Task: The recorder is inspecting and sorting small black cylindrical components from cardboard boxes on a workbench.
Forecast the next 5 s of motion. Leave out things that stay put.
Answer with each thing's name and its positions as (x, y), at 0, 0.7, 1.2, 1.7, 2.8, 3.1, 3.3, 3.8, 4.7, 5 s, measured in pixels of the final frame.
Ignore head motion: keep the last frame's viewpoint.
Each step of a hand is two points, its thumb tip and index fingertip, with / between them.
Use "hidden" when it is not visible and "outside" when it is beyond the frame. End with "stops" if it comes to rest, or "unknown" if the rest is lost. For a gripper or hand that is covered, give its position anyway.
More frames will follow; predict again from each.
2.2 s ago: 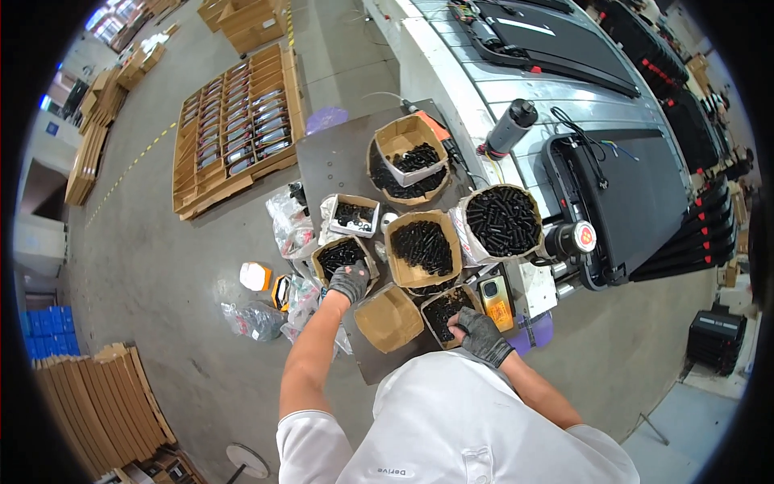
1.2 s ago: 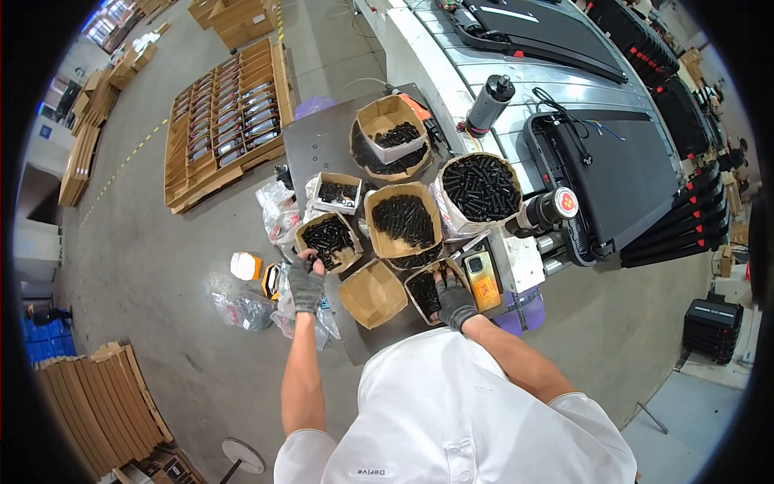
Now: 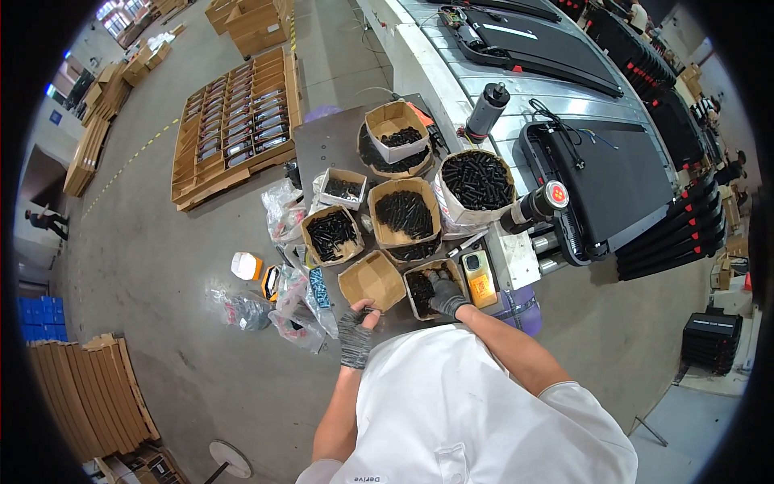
handful of black bolts: (366, 315) (377, 310) (384, 311) (382, 310) (389, 302) (390, 296) (390, 293) (399, 289) (404, 289) (407, 294)
handful of small black washers: hidden (443, 293) (446, 292) hidden (431, 293) (431, 292) (438, 292) (434, 298) stops
left hand: (375, 313)/(371, 303) (382, 303)/(387, 298) (389, 306)/(391, 299) (388, 307)/(391, 301) (395, 300)/(397, 291) (398, 294)/(398, 286) (396, 289)/(397, 280) (407, 288)/(405, 277) (408, 286)/(409, 279) (409, 289)/(415, 283)
right hand: (430, 299)/(428, 273) (447, 288)/(433, 282) (445, 291)/(436, 275) (424, 309)/(417, 288) (438, 276)/(424, 279) (437, 281)/(422, 280) (439, 290)/(426, 280) (435, 291)/(427, 285) (429, 286)/(424, 282) (436, 280)/(432, 278)

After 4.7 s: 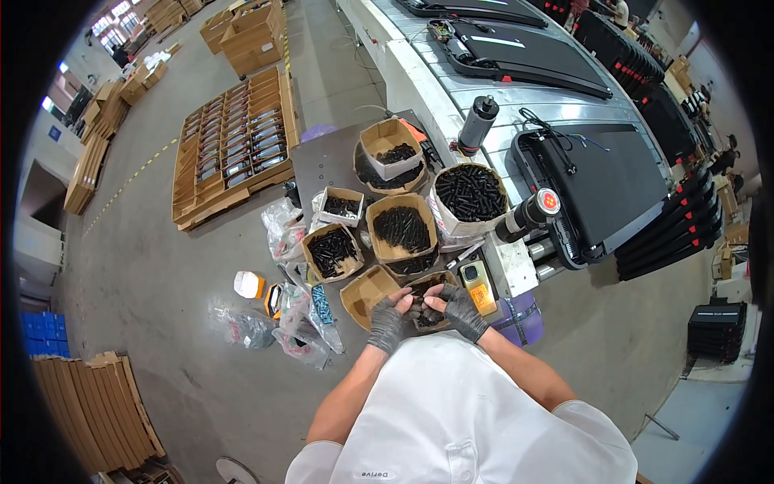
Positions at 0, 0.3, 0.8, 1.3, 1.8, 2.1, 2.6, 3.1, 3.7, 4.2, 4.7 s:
handful of small black washers: (431, 311) (436, 309) (430, 309) (432, 309) (440, 306) (443, 308) (437, 310) (434, 310) (446, 299) (441, 308) (442, 308)
right hand: (429, 297)/(425, 294) (436, 292)/(432, 290) (427, 292)/(421, 291) (430, 292)/(426, 289) (451, 288)/(435, 287) (446, 296)/(436, 288) (436, 298)/(431, 295) (434, 296)/(432, 292) (452, 278)/(440, 285) (447, 294)/(428, 295) (445, 304)/(431, 293)

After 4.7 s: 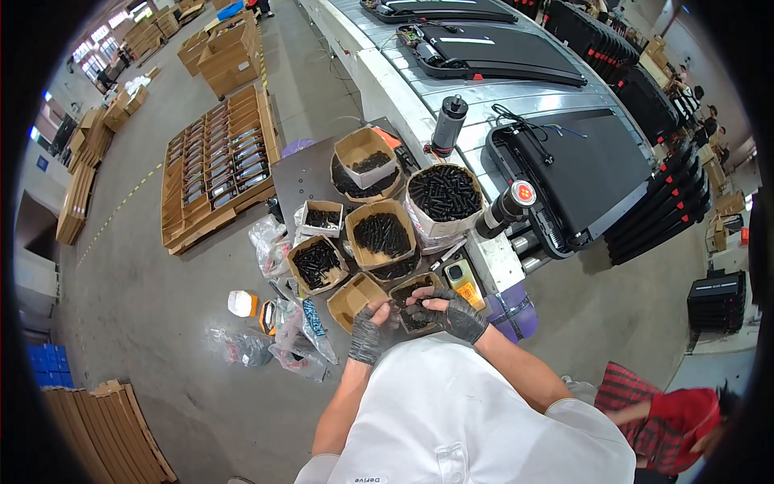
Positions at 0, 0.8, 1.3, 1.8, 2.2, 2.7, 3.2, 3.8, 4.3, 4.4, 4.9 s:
handful of black bolts: (383, 312) (390, 308) (392, 307) (395, 305) (400, 307) (406, 311) (395, 303) (387, 279) (380, 271) hidden hidden
handful of small black washers: (427, 310) (425, 313) (417, 315) (416, 311) (417, 310) (421, 310) (415, 308) (405, 290) (400, 291) (401, 296) (408, 301)
left hand: (386, 307)/(389, 300) (394, 304)/(397, 298) (395, 302)/(396, 296) (398, 300)/(400, 294) (405, 304)/(405, 298) (417, 311)/(413, 295) (406, 309)/(402, 300) (394, 278)/(396, 268) (385, 271)/(386, 262) (376, 265)/(381, 255) (381, 266)/(390, 261)
right hand: (428, 305)/(415, 296) (421, 302)/(413, 302) (413, 304)/(411, 299) (413, 302)/(413, 298) (414, 298)/(415, 292) (419, 300)/(418, 294) (406, 304)/(406, 298) (402, 273)/(384, 283) (396, 277)/(381, 288) (400, 281)/(385, 294) (409, 289)/(395, 297)

